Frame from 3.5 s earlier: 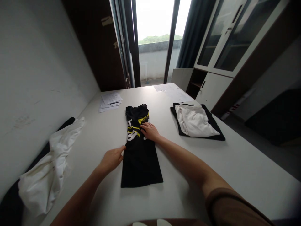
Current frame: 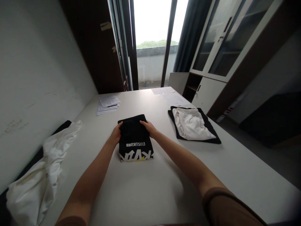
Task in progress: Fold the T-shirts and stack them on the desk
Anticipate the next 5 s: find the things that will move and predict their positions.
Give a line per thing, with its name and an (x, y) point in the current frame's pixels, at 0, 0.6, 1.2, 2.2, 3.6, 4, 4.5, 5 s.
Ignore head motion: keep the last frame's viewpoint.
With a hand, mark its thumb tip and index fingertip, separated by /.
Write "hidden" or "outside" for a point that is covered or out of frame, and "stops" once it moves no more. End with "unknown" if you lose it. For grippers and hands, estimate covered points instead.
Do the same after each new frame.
left hand: (123, 122)/(129, 124) (122, 121)/(122, 119) (135, 131)/(134, 125) (140, 146)/(142, 138) (133, 138)/(132, 132) (126, 135)/(123, 130) unknown
right hand: (140, 122)/(139, 122) (141, 119)/(141, 119) (137, 124)/(134, 120) (139, 129)/(138, 124) (143, 127)/(145, 123) (141, 128)/(142, 123) (138, 131)/(137, 123) (140, 126)/(138, 117)

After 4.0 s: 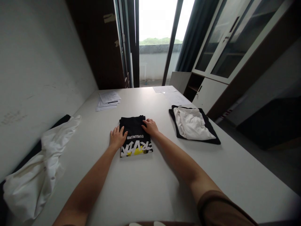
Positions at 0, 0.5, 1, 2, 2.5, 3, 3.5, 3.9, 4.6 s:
black T-shirt with white and yellow print: (135, 137) (135, 137) (137, 135) (158, 132) (194, 118) (196, 124) stops
white T-shirt: (41, 165) (41, 165) (41, 165) (41, 165) (41, 165) (41, 165) (41, 165) (49, 158) (83, 140)
right hand: (142, 125)/(143, 121) (139, 128)/(138, 120) (141, 123)/(139, 115) (165, 120)/(162, 112) (204, 107)/(204, 102) (187, 117)/(188, 114) (175, 120)/(176, 115) (153, 128)/(151, 123) (151, 123)/(150, 121)

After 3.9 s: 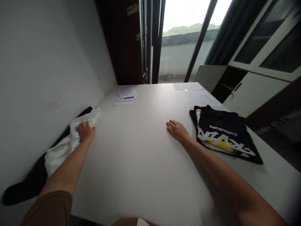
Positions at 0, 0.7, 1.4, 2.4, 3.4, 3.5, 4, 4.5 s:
white T-shirt: (71, 143) (97, 132) (140, 123) (143, 137) (146, 136) (145, 137) (146, 143) (147, 144)
left hand: (94, 127)/(89, 122) (122, 120)/(119, 120) (139, 125)/(137, 125) (126, 132)/(124, 132) (160, 141)/(161, 144) (160, 145)/(160, 148) (143, 129)/(144, 124) (132, 129)/(132, 126)
right hand: (168, 128)/(167, 123) (166, 123)/(165, 120) (159, 118)/(160, 117) (160, 116)/(163, 110) (155, 116)/(153, 119) (150, 125)/(150, 125) (167, 121)/(165, 124) unknown

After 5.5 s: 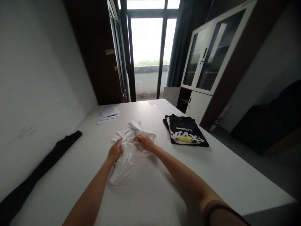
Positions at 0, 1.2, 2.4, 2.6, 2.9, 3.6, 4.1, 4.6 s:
white T-shirt: (131, 153) (141, 157) (140, 165) (141, 165) (142, 164) (140, 159) stops
left hand: (122, 146)/(123, 139) (154, 170)/(157, 168) (131, 139)/(131, 141) (131, 136)/(131, 134) (129, 136)/(127, 133) (112, 135)/(110, 133) (126, 141)/(126, 138) (122, 142)/(122, 137)
right hand: (139, 140)/(135, 140) (145, 135)/(143, 133) (144, 134)/(144, 134) (144, 133)/(145, 134) (153, 127)/(155, 128) (159, 127)/(160, 127) (150, 132)/(149, 129) (141, 135)/(141, 131)

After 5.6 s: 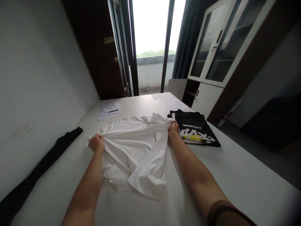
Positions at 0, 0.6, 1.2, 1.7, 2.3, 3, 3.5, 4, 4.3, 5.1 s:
white T-shirt: (135, 151) (133, 148) (133, 151) (137, 155) (140, 157) (134, 154) (133, 152) (132, 154) (127, 159) (129, 160)
left hand: (101, 137)/(100, 137) (125, 139)/(126, 139) (154, 170)/(153, 164) (165, 182)/(169, 181) (135, 168)/(133, 170) (114, 156)/(114, 148) (110, 166)/(110, 162) (102, 173)/(96, 179) (92, 191)/(83, 197) (155, 193)/(154, 178)
right hand: (173, 121)/(171, 121) (165, 121)/(164, 119) (153, 128)/(152, 128) (154, 128)/(152, 128) (150, 131)/(150, 127) (148, 128)/(148, 123) (147, 127)/(148, 122) (149, 126)/(149, 123) (149, 126)/(149, 124) (149, 130)/(148, 126)

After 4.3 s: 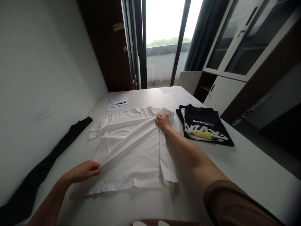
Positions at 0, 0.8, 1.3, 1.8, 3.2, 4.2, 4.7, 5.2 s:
white T-shirt: (133, 149) (135, 151) (137, 150) (141, 153) (141, 145) (144, 148) stops
left hand: (101, 173)/(94, 178) (158, 183)/(158, 169) (176, 185)/(174, 183) (161, 151)/(161, 152) (125, 124)/(125, 123) unknown
right hand: (156, 119)/(156, 118) (156, 123)/(155, 120) (154, 122)/(153, 119) (161, 119)/(161, 119) (167, 118)/(167, 118) (167, 119)/(166, 117) (166, 119)/(166, 119) (168, 118)/(165, 117)

